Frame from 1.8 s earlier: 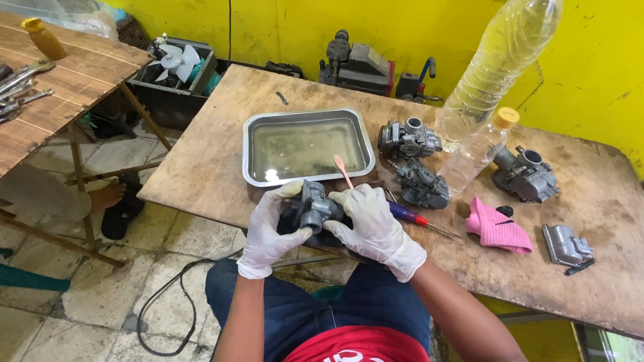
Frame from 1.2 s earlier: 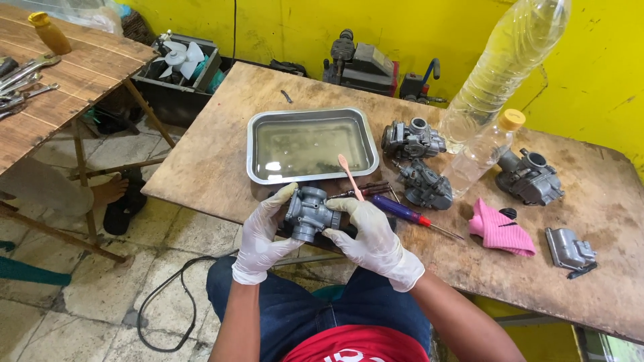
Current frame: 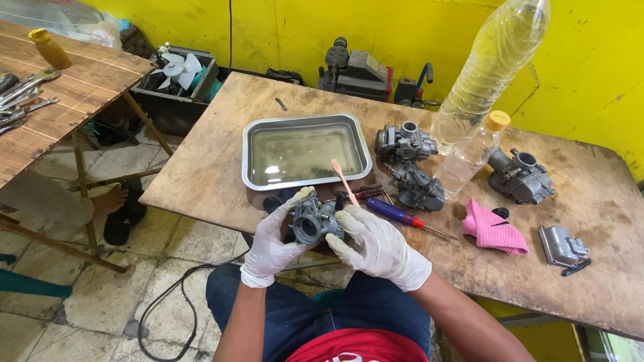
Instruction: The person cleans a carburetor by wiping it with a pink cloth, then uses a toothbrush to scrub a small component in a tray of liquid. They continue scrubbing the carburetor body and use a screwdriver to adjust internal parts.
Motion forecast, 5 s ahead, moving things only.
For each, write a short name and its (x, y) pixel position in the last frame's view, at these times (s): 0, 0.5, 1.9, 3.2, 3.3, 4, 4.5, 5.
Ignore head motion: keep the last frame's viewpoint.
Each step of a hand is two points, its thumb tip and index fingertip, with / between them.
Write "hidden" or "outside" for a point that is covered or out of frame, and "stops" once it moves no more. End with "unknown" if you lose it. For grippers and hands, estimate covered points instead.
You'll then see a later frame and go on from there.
pink toothbrush: (347, 187) (350, 193) (338, 178) (320, 240) (317, 241) (354, 234) (356, 216) (359, 219)
left hand: (324, 240)/(304, 184) (316, 219)/(310, 193) (307, 222)/(305, 210) (294, 223)/(299, 206) (298, 222)/(298, 207) (293, 225)/(300, 208) (302, 223)/(300, 213) (301, 223)/(298, 213)
right hand: (330, 245)/(338, 217) (318, 243)/(320, 223) (356, 197)/(353, 190) (346, 274)/(329, 250) (340, 271)/(325, 251) (358, 264)/(359, 234) (373, 233)/(365, 222) (369, 237)/(366, 216)

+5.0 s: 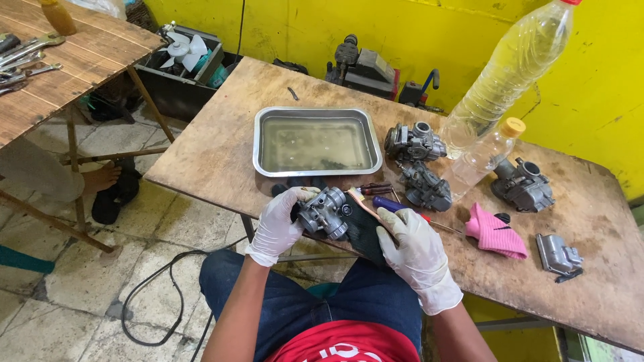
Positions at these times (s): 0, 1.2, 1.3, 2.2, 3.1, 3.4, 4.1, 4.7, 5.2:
pink toothbrush: (370, 212) (357, 195) (357, 194) (362, 193) (379, 209) (372, 211) (385, 155) (356, 143) (360, 134)
left hand: (313, 212)/(313, 201) (308, 215)/(326, 184) (307, 217)/(325, 180) (330, 164)/(339, 159) (357, 166)/(353, 165) (354, 158)/(347, 158) (349, 125)/(354, 125) (350, 126)/(353, 130) (353, 123)/(358, 111)
right hand: (379, 231)/(378, 210) (342, 221)/(340, 205) (343, 217)/(342, 207) (348, 226)/(352, 199) (405, 209)/(407, 187) (381, 227)/(387, 211) (393, 175)/(388, 155) (359, 190)/(363, 153) (370, 165)/(364, 149)

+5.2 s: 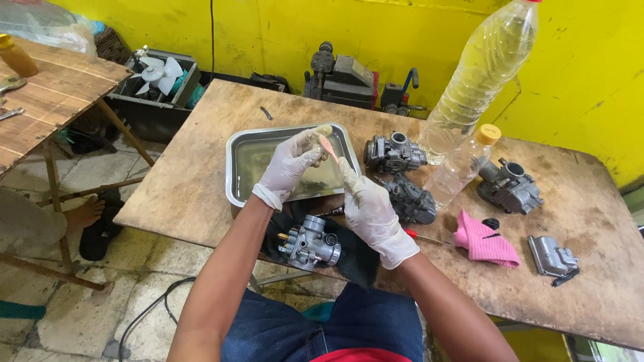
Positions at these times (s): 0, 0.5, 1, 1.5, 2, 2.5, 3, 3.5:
pink toothbrush: (333, 155) (341, 157) (324, 136) (337, 123) (339, 141) (335, 149) (329, 156) (329, 153)
small brass carburetor jet: (320, 145) (322, 145) (323, 150) (324, 155) (318, 149) (316, 148) (310, 149) (310, 153)
left hand: (324, 146)/(328, 132) (329, 150)/(323, 135) (330, 162)/(327, 154) (326, 162)/(326, 158) (318, 155)/(319, 153) (315, 156)/(316, 154) (310, 150)/(312, 161) (309, 154)/(317, 160)
right hand: (347, 187)/(339, 170) (349, 181)/(344, 157) (320, 158)/(326, 153) (333, 146)/(334, 151) (345, 158)/(339, 154) (347, 177)/(334, 155) (346, 181)/(327, 154) (350, 187)/(325, 145)

